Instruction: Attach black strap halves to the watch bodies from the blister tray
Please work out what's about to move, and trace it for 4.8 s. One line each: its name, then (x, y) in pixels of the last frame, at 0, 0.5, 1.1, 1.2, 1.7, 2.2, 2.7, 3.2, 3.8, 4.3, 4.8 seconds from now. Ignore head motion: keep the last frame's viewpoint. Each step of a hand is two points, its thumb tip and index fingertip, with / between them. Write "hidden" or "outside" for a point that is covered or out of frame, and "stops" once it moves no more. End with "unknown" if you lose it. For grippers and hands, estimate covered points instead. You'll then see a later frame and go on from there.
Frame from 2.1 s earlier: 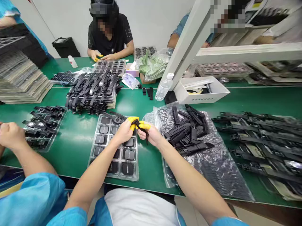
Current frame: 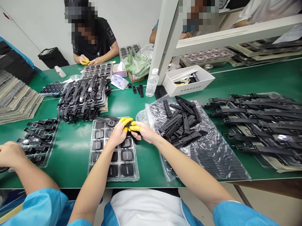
black square watch body: (126, 125) (127, 124) (127, 121) (125, 122) (100, 123) stops
black square watch body: hidden hidden hidden hidden (123, 132) (123, 132) (124, 131) (124, 121) (125, 121) (128, 123) (129, 123)
black strap half: hidden hidden (117, 122) (114, 122) (89, 123) stops
black strap half: hidden hidden hidden hidden hidden (168, 104) (152, 109) (137, 131) (137, 129) (136, 130) (135, 127)
left hand: (125, 127)/(133, 119) (127, 127)/(133, 119) (125, 125)/(128, 116) (120, 123)/(123, 115) (95, 125)/(95, 126) (93, 123)/(93, 121) (125, 135)/(125, 135) (125, 123)/(126, 117) (124, 124)/(130, 117) (125, 126)/(132, 119) (127, 125)/(132, 118)
right hand: (129, 128)/(132, 129) (130, 125)/(133, 126) (128, 126)/(131, 126) (129, 126)/(130, 127) (164, 108)/(171, 105) (170, 110)/(171, 109) (152, 106)/(155, 105) (130, 124)/(131, 126) (130, 124)/(133, 126) (130, 125)/(132, 127) (131, 123)/(135, 126)

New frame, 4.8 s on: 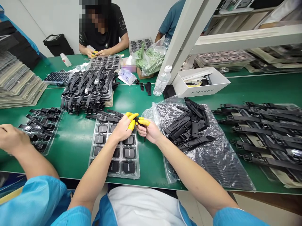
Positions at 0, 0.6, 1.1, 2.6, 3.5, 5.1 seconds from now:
black square watch body: (134, 119) (130, 120) (122, 114) (133, 124) (133, 117) (128, 127)
black strap half: (141, 125) (143, 129) (130, 128) hidden (121, 121) (118, 123)
left hand: (132, 122)/(138, 115) (136, 122)/(135, 117) (126, 113)/(125, 108) (134, 126)/(139, 120) (128, 120)/(132, 111) (114, 129)/(111, 128)
right hand: (137, 120)/(140, 124) (138, 118)/(139, 124) (136, 122)/(139, 124) (135, 124)/(140, 126) (135, 123)/(136, 123) (182, 109)/(184, 108)

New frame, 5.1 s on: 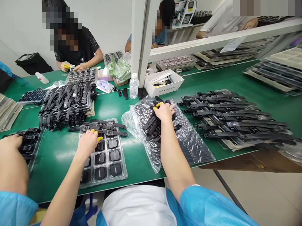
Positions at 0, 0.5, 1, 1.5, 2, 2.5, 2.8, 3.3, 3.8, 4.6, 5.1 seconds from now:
black square watch body: (97, 137) (92, 127) (109, 123) (112, 126) (113, 125) (114, 128) (115, 128) (112, 126) (108, 126) (116, 127) (116, 129)
black strap half: (159, 100) (161, 95) (109, 122) (108, 123) (108, 124) (108, 127) (110, 127) (111, 127) (78, 122) hidden hidden
left hand: (99, 137)/(96, 138) (96, 128)/(95, 127) (112, 124)/(113, 119) (112, 130)/(118, 121) (112, 128)/(117, 120) (113, 131)/(118, 124) (114, 131)/(118, 124) (113, 128)/(115, 121) (88, 117)/(88, 119) (113, 130)/(118, 121) (114, 131)/(119, 125)
right hand: (155, 108)/(157, 107) (161, 98)/(159, 96) (116, 121)/(117, 125) (114, 129)/(116, 131) (115, 125)/(118, 128) (115, 126)/(120, 130) (115, 127)/(120, 130) (115, 123)/(119, 129) (112, 131)/(117, 133) (114, 127)/(119, 129) (113, 129)/(118, 131)

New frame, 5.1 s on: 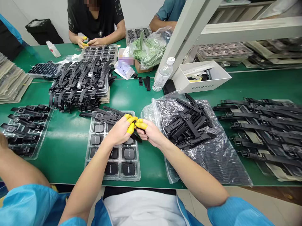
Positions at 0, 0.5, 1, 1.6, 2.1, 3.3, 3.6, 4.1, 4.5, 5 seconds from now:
black square watch body: (133, 122) (126, 127) (111, 127) (111, 126) (111, 124) (111, 124) hidden hidden hidden hidden
black square watch body: (99, 128) hidden hidden hidden hidden (97, 127) (116, 111) (126, 117) (126, 118) (129, 120)
black strap half: hidden (110, 130) (100, 134) (105, 126) (100, 119) stops
black strap half: hidden hidden hidden hidden hidden (171, 91) (148, 108) (135, 125) (136, 128) (136, 125)
left hand: (132, 125)/(138, 118) (117, 119)/(120, 110) (98, 124)/(102, 126) (98, 123)/(97, 122) unknown
right hand: (134, 124)/(138, 126) (134, 123)/(135, 126) (127, 129)/(125, 128) (130, 127)/(130, 126) (187, 92)/(194, 90) (168, 100)/(169, 97) (148, 101)/(142, 106) (126, 124)/(128, 125) (130, 121)/(131, 124) (130, 120)/(134, 124)

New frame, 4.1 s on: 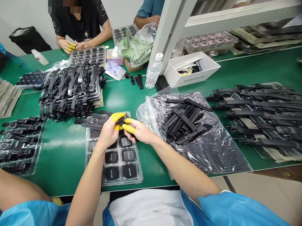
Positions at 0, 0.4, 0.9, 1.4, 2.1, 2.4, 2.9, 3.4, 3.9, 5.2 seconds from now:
black square watch body: (120, 121) (121, 121) (123, 123) (123, 122) (108, 117) (108, 116) (122, 122) (122, 122) (124, 124) (94, 134)
black strap half: (130, 127) (132, 130) (132, 127) (132, 127) (122, 126) (124, 132) hidden hidden hidden (81, 131)
left hand: (116, 124)/(125, 115) (118, 124)/(126, 116) (121, 126)/(127, 117) (122, 126)/(127, 118) (110, 117)/(107, 115) (112, 115)/(110, 111) (119, 125)/(127, 117) (119, 125)/(127, 117) (122, 126)/(127, 118) (84, 129)/(83, 129)
right hand: (120, 128)/(123, 128) (124, 125)/(126, 127) (124, 123)/(129, 126) (125, 122)/(130, 126) (121, 126)/(123, 131) (123, 122)/(126, 122) (123, 126)/(126, 126) (124, 125)/(127, 126) (123, 124)/(128, 126) (112, 139)/(110, 137)

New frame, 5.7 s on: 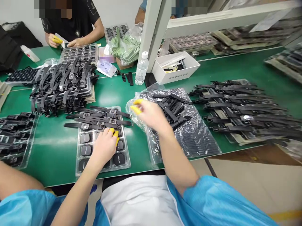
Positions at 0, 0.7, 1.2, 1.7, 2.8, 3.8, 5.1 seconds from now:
black square watch body: (116, 133) (113, 127) (117, 118) stops
black strap half: hidden (177, 100) (125, 127) (125, 124) (125, 122) (126, 124) (120, 133)
left hand: (114, 139)/(117, 135) (116, 129)/(117, 126) (115, 124)/(123, 114) (115, 121)/(123, 114) (118, 122)/(123, 115) (119, 121)/(122, 115) (116, 122)/(123, 113)
right hand: (132, 110)/(133, 108) (171, 103)/(176, 101) (117, 122)/(121, 124) (119, 120)/(122, 122) (120, 118)/(125, 120) (120, 117)/(123, 121) (117, 122)/(121, 125)

